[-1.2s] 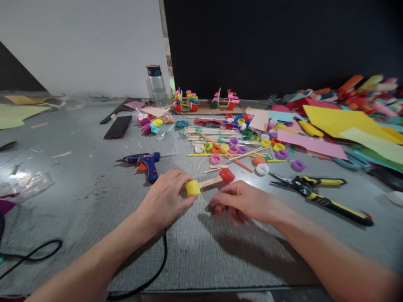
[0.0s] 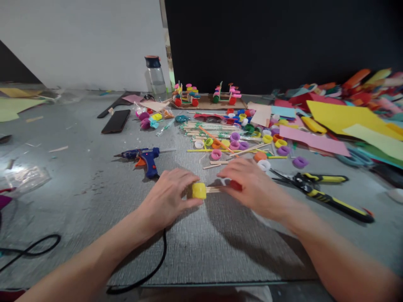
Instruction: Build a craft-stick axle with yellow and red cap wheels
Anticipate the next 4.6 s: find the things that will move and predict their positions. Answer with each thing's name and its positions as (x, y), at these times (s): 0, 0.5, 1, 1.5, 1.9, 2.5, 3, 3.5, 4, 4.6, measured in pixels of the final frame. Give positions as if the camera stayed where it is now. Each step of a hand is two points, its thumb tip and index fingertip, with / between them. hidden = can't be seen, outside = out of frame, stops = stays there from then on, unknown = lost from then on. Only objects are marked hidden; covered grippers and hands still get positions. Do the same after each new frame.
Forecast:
stick axle with yellow and red caps: (215, 189) (219, 189) (224, 189) (225, 189) (228, 188) stops
left hand: (200, 201)/(200, 185) (197, 202)/(200, 185) (204, 199)/(207, 182) (205, 195)/(205, 188) (200, 191)/(200, 175) (179, 166)/(182, 163) (200, 198)/(202, 174) (204, 202)/(205, 177) (210, 196)/(208, 182) (181, 164)/(178, 171)
right hand: (220, 183)/(220, 181) (241, 190)/(234, 179) (247, 195)/(240, 181) (248, 193)/(246, 189) (256, 175)/(251, 166) (260, 152)/(259, 152) (254, 179)/(247, 169) (253, 200)/(246, 186) (249, 196)/(244, 187) (267, 151)/(267, 156)

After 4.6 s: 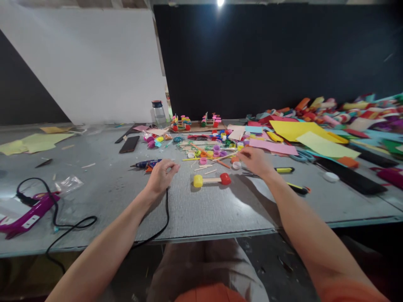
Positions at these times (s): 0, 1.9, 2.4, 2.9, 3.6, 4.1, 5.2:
stick axle with yellow and red caps: (212, 180) (212, 180) (212, 180) (212, 180) (211, 173) stops
left hand: (178, 165)/(177, 171) (188, 172)/(188, 168) (187, 172)/(186, 170) (195, 186)/(194, 173) (202, 178)/(200, 176) (187, 163)/(187, 166) (187, 164)/(187, 165)
right hand: (234, 153)/(236, 158) (235, 150)/(229, 148) unknown

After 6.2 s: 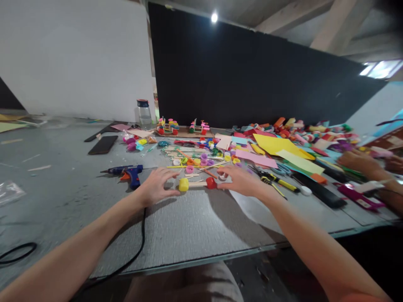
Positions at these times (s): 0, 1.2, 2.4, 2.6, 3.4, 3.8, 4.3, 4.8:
short wooden sticks: hidden (186, 176) (183, 174) (183, 174) (183, 187) (188, 196) (189, 198) (190, 203)
left hand: (181, 193)/(180, 176) (173, 178)/(176, 176) (174, 176)/(177, 174) (181, 180)/(183, 178) (186, 179)/(181, 187) (191, 189)/(186, 198) (190, 189)/(186, 194) (188, 199)/(186, 206)
right hand: (218, 185)/(216, 175) (223, 167)/(222, 171) (193, 173)/(194, 177) (185, 177)/(187, 183) (190, 192)/(196, 200) (188, 196)/(196, 207) (188, 204)/(197, 212) (194, 206)/(201, 212)

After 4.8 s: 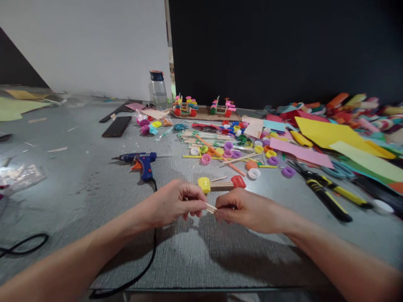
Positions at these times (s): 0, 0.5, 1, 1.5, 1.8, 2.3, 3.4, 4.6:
short wooden sticks: (210, 207) (207, 186) (203, 191) (206, 192) (207, 193) (208, 192) (201, 188) (201, 190)
left hand: (209, 206)/(207, 213) (212, 191)/(216, 199) (209, 188)/(199, 210) (208, 185)/(213, 201) (209, 185)/(207, 201) (208, 185)/(201, 201) (207, 183)/(201, 208) (209, 187)/(213, 203)
right hand: (217, 214)/(226, 225) (214, 189)/(221, 206) (207, 195)/(209, 213) (212, 197)/(216, 213) (213, 193)/(222, 211) (213, 198)/(218, 210) (204, 197)/(201, 212) (210, 197)/(217, 213)

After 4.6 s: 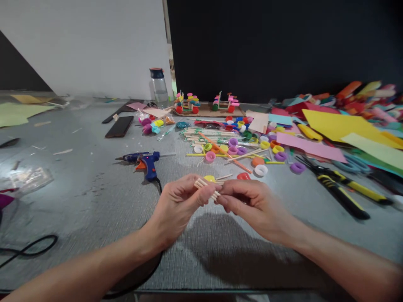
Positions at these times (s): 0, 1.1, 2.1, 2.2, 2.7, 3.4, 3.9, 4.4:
blue hot glue gun: (145, 159) (145, 159) (145, 159) (145, 159) (145, 159) (145, 159) (157, 158) (245, 128)
short wooden sticks: (207, 189) (221, 201) (201, 179) (195, 170) (192, 160) (82, 126) (7, 97) (141, 143)
left hand: (216, 186)/(221, 202) (220, 203)/(223, 209) (207, 177)/(206, 176) (199, 170)/(193, 159) (202, 178)/(192, 150) unknown
right hand: (217, 196)/(225, 213) (230, 201)/(230, 211) (208, 185)/(214, 196) (199, 175)/(207, 189) (186, 170)/(202, 185) (150, 163)/(164, 173) (143, 164)/(149, 159) (232, 164)/(237, 158)

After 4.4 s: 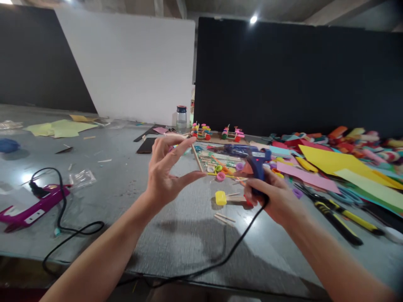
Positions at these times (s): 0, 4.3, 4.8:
blue hot glue gun: (252, 155) hidden (271, 190)
short wooden sticks: (198, 158) (220, 179) (219, 178)
left hand: (207, 176)/(198, 138) (225, 201)/(227, 163) (225, 199)/(225, 162)

